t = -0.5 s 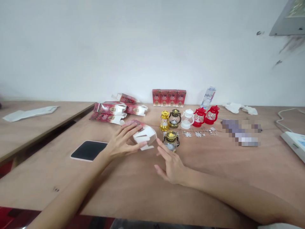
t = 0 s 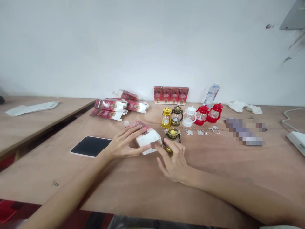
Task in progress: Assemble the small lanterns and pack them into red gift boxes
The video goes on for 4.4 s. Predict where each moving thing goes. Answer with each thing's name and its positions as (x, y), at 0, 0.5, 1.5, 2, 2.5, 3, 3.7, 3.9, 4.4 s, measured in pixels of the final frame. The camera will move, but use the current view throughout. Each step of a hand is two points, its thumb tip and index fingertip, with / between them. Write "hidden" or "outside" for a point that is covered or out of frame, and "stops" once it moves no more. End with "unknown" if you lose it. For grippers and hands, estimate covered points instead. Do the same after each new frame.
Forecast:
red gift box with white flaps: (143, 135) (149, 136) (144, 136) (143, 133) (142, 131) (142, 132) (143, 136) (142, 140) (140, 146)
left hand: (144, 146)/(151, 144) (149, 149)/(158, 145) (143, 151)/(152, 148) (147, 147)/(154, 145) (150, 148)/(154, 141) (146, 148)/(156, 148) (141, 152)/(153, 150) (146, 154)/(153, 146) (150, 160)/(158, 144)
right hand: (160, 156)/(156, 146) (167, 154)/(164, 146) (160, 151)/(157, 143) (163, 149)/(158, 142) (163, 150)/(158, 142) (162, 153)/(160, 143) (162, 155)/(160, 143) (162, 155)/(157, 145) (161, 155)/(157, 156)

